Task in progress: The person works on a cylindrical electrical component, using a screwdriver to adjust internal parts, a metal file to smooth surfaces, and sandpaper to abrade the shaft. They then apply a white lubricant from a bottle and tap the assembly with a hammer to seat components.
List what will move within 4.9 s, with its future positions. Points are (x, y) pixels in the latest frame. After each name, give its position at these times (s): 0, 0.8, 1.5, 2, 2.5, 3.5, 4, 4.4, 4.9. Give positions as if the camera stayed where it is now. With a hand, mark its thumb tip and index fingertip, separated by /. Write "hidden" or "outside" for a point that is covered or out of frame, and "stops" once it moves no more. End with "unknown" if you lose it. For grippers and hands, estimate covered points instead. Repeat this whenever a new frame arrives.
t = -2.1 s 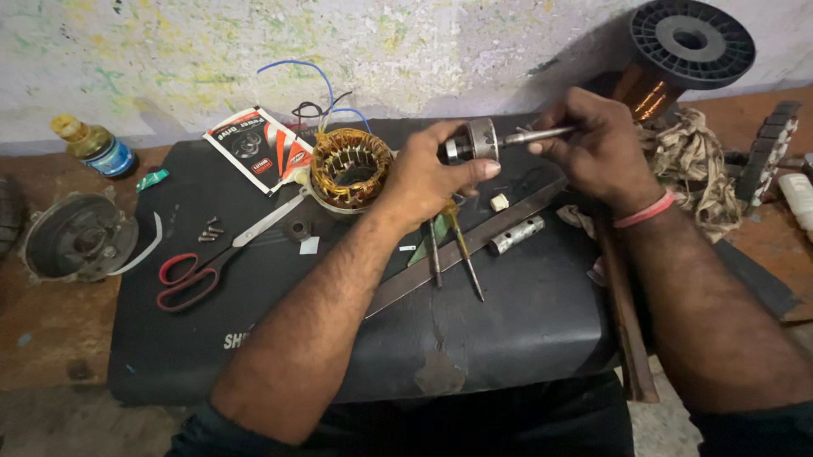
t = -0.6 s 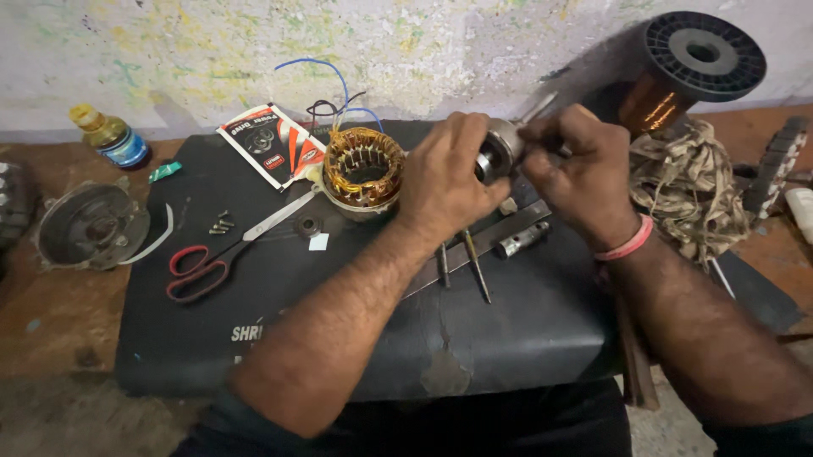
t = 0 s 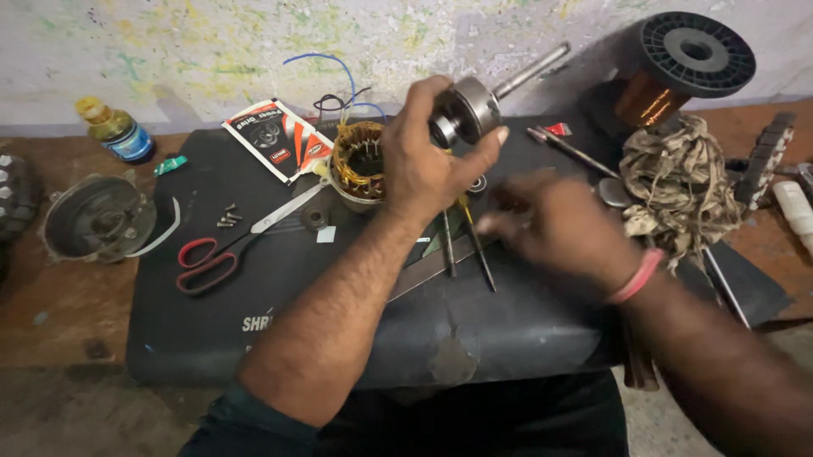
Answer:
metal rotor with shaft: (471, 109) (465, 143) (460, 210) (464, 212) (462, 212) stops
yellow-handled screwdriver: (470, 225) (570, 199) (592, 323) (545, 311) (542, 302) (534, 304) (584, 262) (524, 307) (542, 266)
left hand: (497, 135)/(451, 86) (497, 156)/(454, 108) (478, 227)/(450, 175) (476, 237)/(456, 184) (478, 236)/(452, 191) (474, 233)/(453, 184) (482, 233)/(447, 186) (471, 233)/(447, 183) (472, 232)/(450, 186)
right hand: (488, 229)/(499, 205) (593, 248)/(594, 205) (522, 250)/(525, 236) (494, 250)/(502, 238) (488, 240)/(497, 233) (484, 236)/(492, 226) (498, 220)/(501, 214) (476, 235)/(488, 226) (483, 212)/(491, 210)

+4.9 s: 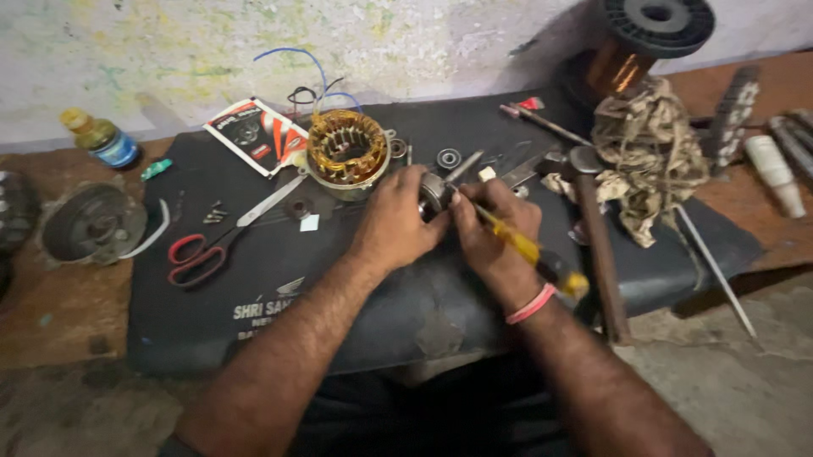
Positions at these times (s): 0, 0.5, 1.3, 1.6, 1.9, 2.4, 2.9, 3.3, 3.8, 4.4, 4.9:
yellow-handled screwdriver: (514, 239) (502, 270) (505, 254) (535, 258) (512, 263) (509, 265) (524, 269) (517, 265) (528, 269) (519, 264) (534, 255)
right hand: (457, 191)/(466, 188) (449, 209)/(459, 202) (457, 196)/(468, 197) (467, 200)/(475, 203) (456, 201)/(467, 202) (456, 209)/(467, 208) (465, 206)/(475, 205) (461, 203)/(473, 205) (463, 203)/(472, 201) (460, 208)/(465, 203) (462, 200)/(466, 198)

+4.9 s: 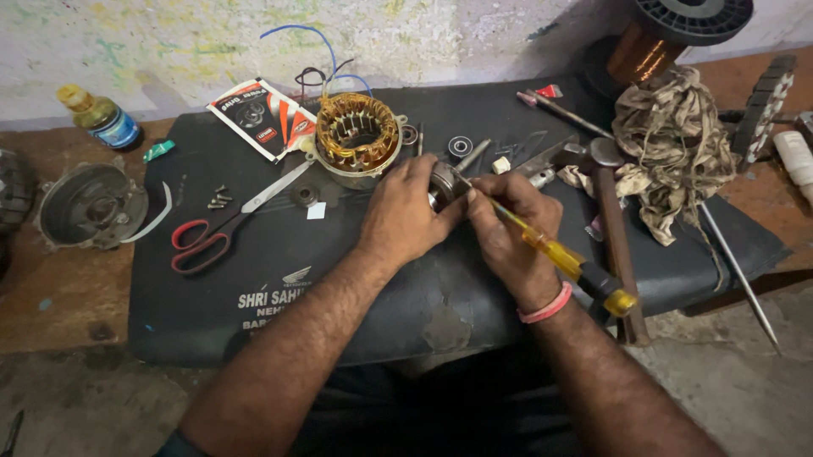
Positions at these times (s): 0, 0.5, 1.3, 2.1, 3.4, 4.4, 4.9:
metal rotor with shaft: (445, 182) (444, 181) (444, 179) (443, 192) (443, 192) (451, 181) (447, 143)
yellow-handled screwdriver: (549, 248) (532, 242) (522, 253) (525, 149) (580, 101) stops
flat metal file: (526, 169) (526, 169) (526, 169) (526, 169) (474, 197) (519, 127) (521, 90)
left hand: (467, 200)/(434, 161) (461, 199)/(435, 156) (462, 199)/(434, 154) (430, 207)/(411, 189) (372, 239)/(368, 261) (466, 211)/(437, 155) (437, 167)/(444, 120)
right hand: (474, 189)/(478, 187) (466, 188)/(471, 183) (462, 191)/(466, 183) (531, 191)/(554, 163) (565, 174)/(519, 203) (526, 147)/(542, 151) (518, 115)/(534, 114)

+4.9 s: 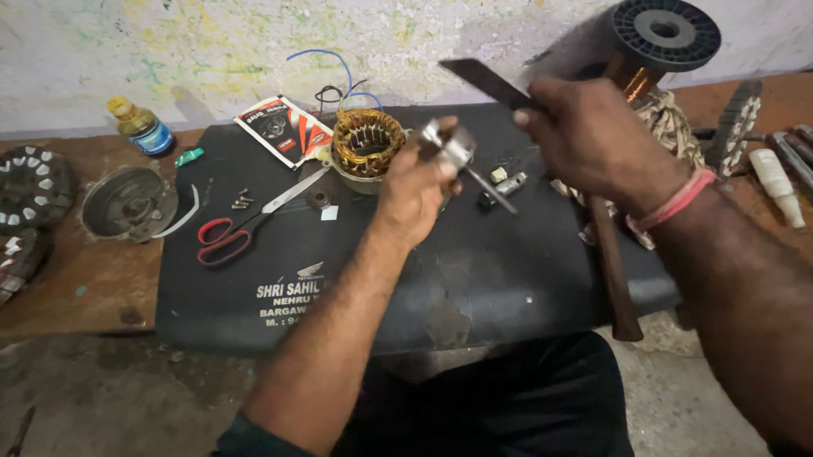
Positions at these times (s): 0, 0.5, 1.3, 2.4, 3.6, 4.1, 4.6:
metal rotor with shaft: (453, 149) (440, 85) (433, 106) (435, 105) (442, 109) (440, 121) (437, 123)
flat metal file: (518, 102) (468, 73) (459, 92) (467, 93) (485, 100) (475, 111) (468, 113)
left hand: (444, 169)/(451, 130) (413, 56)/(448, 60) (418, 74)/(432, 109) (428, 81)/(438, 111) (451, 93)/(449, 104) (404, 83)/(437, 95) (408, 82)/(437, 100)
right hand: (516, 123)/(530, 123) (433, 117)/(489, 80) (431, 132)/(482, 102) (438, 137)/(488, 99) (444, 135)/(492, 109) (437, 140)/(486, 110) (430, 142)/(479, 118)

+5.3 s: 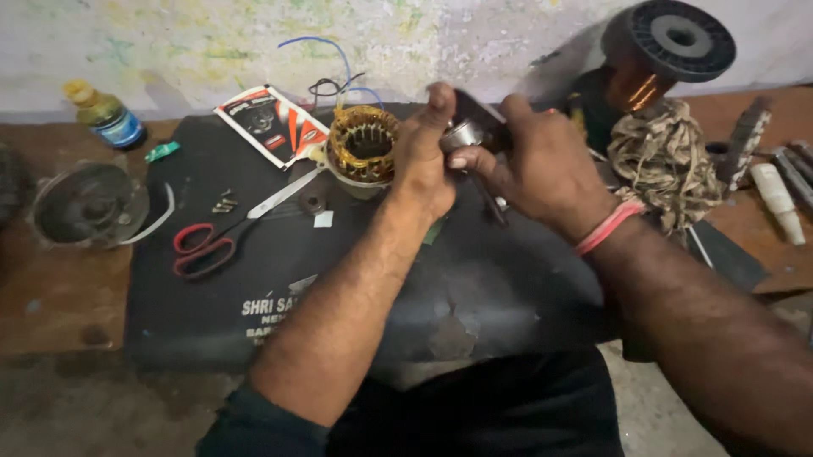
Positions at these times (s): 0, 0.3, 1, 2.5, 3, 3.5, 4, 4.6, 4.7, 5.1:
metal rotor with shaft: (462, 137) (457, 141) (466, 136) (451, 124) (452, 119) stops
flat metal file: (492, 128) (489, 131) (494, 127) (485, 118) (481, 120) (486, 106) (490, 108) (487, 116) (487, 113) (496, 109)
left hand: (437, 96)/(467, 110) (434, 92)/(458, 109) (450, 102)/(471, 108) (455, 99)/(454, 109) (453, 104)/(456, 92) (468, 104)/(465, 97) (468, 114)/(461, 92) stops
right hand: (455, 164)/(509, 132) (454, 160)/(504, 133) (458, 160)/(508, 132) (452, 149)/(504, 130) (453, 142)/(494, 124) (457, 150)/(509, 125) (461, 145)/(505, 119) (461, 148)/(507, 127) (461, 143)/(502, 128) (465, 142)/(505, 119)

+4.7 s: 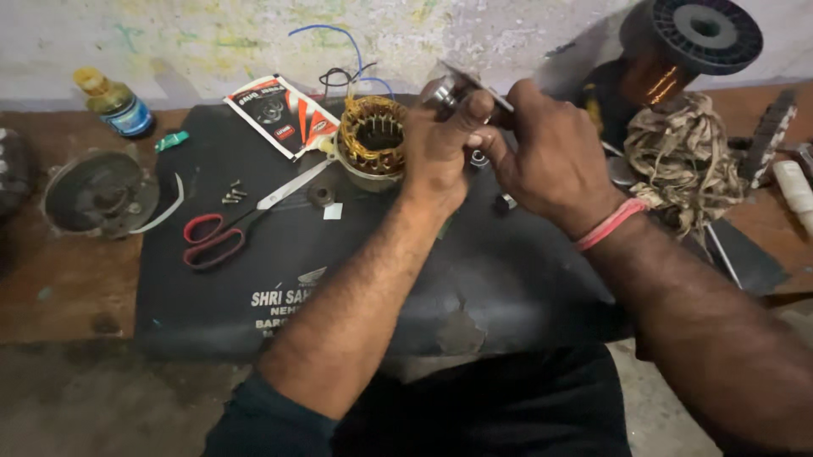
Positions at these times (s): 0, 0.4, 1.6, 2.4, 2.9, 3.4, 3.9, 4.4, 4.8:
metal rotor with shaft: (462, 107) (462, 103) (468, 105) (470, 108) (474, 106) (478, 107) (462, 126) (456, 117) (457, 123)
flat metal file: (495, 102) (505, 97) (506, 101) (503, 109) (508, 108) (514, 105) (537, 119) (514, 103) (487, 111)
left hand: (478, 103)/(470, 82) (476, 107)/(473, 81) (475, 111)/(475, 83) (486, 107)/(481, 85) (485, 116)/(481, 83) (444, 104)/(478, 83) (399, 76)/(471, 95) (421, 70)/(457, 84) (428, 80)/(457, 86)
right hand: (468, 132)/(510, 117) (472, 131)/(514, 108) (478, 132)/(518, 111) (484, 134)/(514, 119) (484, 134)/(520, 114) (470, 137)/(526, 117) (520, 149)/(554, 126) (512, 122)/(535, 121) (446, 151)/(509, 120)

